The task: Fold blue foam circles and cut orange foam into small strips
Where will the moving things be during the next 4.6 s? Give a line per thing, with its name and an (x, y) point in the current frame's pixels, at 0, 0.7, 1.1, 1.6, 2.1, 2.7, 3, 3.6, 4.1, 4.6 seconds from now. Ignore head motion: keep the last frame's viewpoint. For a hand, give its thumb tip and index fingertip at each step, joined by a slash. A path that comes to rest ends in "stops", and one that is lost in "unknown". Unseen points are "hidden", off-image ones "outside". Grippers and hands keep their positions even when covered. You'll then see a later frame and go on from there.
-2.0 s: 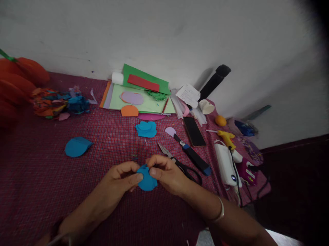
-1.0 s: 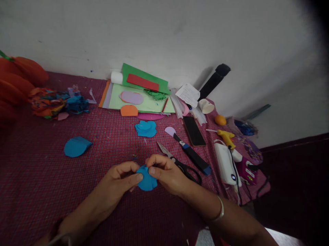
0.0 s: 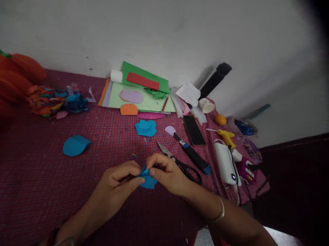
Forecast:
blue foam cutout: (148, 180) (145, 171) (144, 168) (135, 163) (27, 210) stops
blue foam cutout: hidden hidden hidden hidden hidden (145, 118) (153, 153) (146, 165) (145, 167) (147, 169)
left hand: (144, 177)/(142, 185) (142, 174)/(145, 182) (137, 170)/(143, 172) (130, 170)/(129, 171) (86, 161)/(89, 152) (143, 119)/(141, 123) (149, 151)/(144, 156) (148, 164)/(144, 162) (144, 160)/(144, 164) (142, 143)/(143, 139)
right hand: (148, 172)/(149, 171) (147, 174)/(149, 175) (146, 170)/(142, 171) (143, 172)/(139, 166) (140, 178)/(133, 175) (146, 163)/(142, 159) (155, 153)/(153, 145) (149, 161)/(149, 159) (152, 161)/(151, 159) (147, 162)/(150, 162)

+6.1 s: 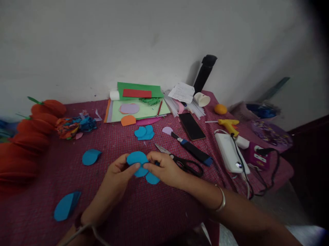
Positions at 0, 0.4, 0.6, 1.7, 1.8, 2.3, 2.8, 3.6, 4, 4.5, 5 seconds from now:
blue foam cutout: (138, 162) (141, 166) (144, 165) (99, 174) (57, 202) (63, 209) (70, 204) hidden hidden hidden hidden
bunch of blue foam cutouts: (144, 133) (144, 133) (144, 133) (144, 133) (144, 133) (144, 133) (144, 133) (144, 133) (144, 133) (146, 150) (144, 151)
left hand: (140, 163)/(138, 162) (137, 166)/(142, 162) (140, 167)/(145, 163) (97, 180)/(95, 178) (65, 198)/(66, 196) (58, 212)/(62, 206) (63, 206)/(68, 194) (141, 134)/(141, 129) (138, 133)/(135, 136) (139, 131)/(137, 133) (143, 130)/(138, 131)
right hand: (144, 166)/(147, 168) (152, 149)/(150, 150) (153, 148)/(151, 149) (144, 166)/(139, 163) (141, 170)/(137, 168) (141, 173)/(137, 173) (141, 175)/(136, 176) (141, 179)/(134, 181) (143, 169)/(138, 169) (149, 153)/(150, 152) (149, 153)/(150, 153)

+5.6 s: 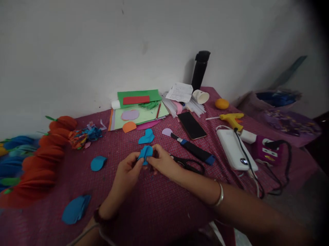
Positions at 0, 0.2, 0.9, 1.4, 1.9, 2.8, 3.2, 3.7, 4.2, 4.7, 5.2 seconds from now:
bunch of blue foam cutouts: (145, 154) (147, 153) (151, 162) (148, 163) (144, 165) (146, 160) (143, 168) (142, 169) (143, 166) (142, 167) (142, 157)
left hand: (145, 159)/(148, 160) (141, 162)/(143, 156) (143, 167)/(147, 163) (139, 137)/(140, 136) (152, 132)/(154, 125) (142, 163)/(145, 162) (136, 146)/(140, 140) (142, 140)/(143, 137) (138, 170)/(146, 171) (149, 140)/(150, 137) (139, 140)/(137, 141)
right hand: (145, 158)/(148, 155) (148, 158)/(150, 157) (149, 164)/(145, 164) (149, 164)/(148, 165) (149, 165)/(149, 165) (148, 161)/(146, 159) (148, 167)/(148, 168) (149, 167)/(149, 167) (149, 164)/(146, 160) (149, 166)/(148, 166) (148, 157)/(147, 156)

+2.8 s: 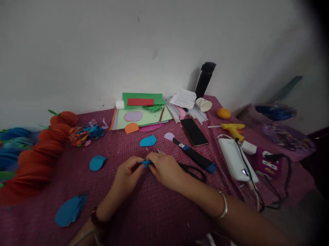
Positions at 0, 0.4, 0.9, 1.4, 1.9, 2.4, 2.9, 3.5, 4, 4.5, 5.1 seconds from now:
bunch of blue foam cutouts: (147, 163) (143, 171) (145, 172) (145, 169) (146, 170) (148, 160) (145, 166) (146, 168) (146, 160) (148, 160) (144, 174)
left hand: (144, 166)/(147, 165) (138, 147)/(142, 142) (144, 142)/(145, 140) (139, 173)/(147, 175) (152, 143)/(153, 140) (142, 142)/(141, 142) (143, 142)/(142, 142) (156, 140)/(151, 139) (141, 154)/(140, 154) (153, 167)/(153, 169) (154, 139)/(154, 138)
right hand: (150, 164)/(148, 162) (149, 170)/(149, 171) (150, 170)/(150, 171) (150, 168)/(147, 163) (150, 169)/(149, 169) (151, 161)/(149, 159) (148, 168)/(143, 161) (150, 169)/(147, 168) (148, 163)/(149, 160) (150, 160)/(151, 159) (147, 175)/(143, 175)

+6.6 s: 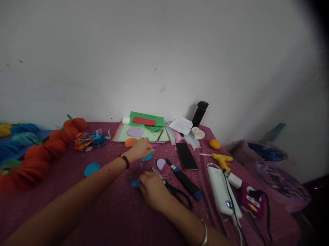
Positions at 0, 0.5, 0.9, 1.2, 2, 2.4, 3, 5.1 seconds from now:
bunch of blue foam cutouts: (135, 183) (147, 166) (134, 183) (134, 187) (137, 181) (143, 169) (141, 174) (133, 167)
left hand: (152, 149)/(148, 153) (139, 167)/(136, 169) (139, 156)/(141, 154) (143, 157)/(151, 155) (145, 150)/(142, 153) (139, 165)/(135, 169) (124, 181)/(131, 177) (132, 172)/(130, 171)
right hand: (139, 184)/(140, 187) (147, 166)/(148, 169) (138, 185)/(134, 180) (136, 189)/(130, 183) (140, 182)/(138, 183) (146, 171)/(147, 170) (147, 175)/(142, 169) unknown

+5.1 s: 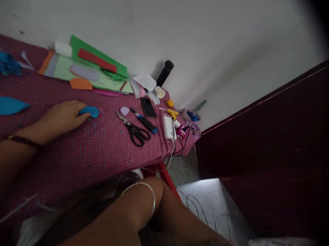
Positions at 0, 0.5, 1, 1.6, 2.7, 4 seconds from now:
bunch of blue foam cutouts: (90, 111) (90, 113) (82, 106) (86, 110) (84, 112) (90, 108)
left hand: (89, 116)/(85, 116) (92, 116)/(84, 117) (84, 108)/(85, 110) (81, 113)/(81, 112) (82, 115)/(83, 116) (89, 109)/(79, 110)

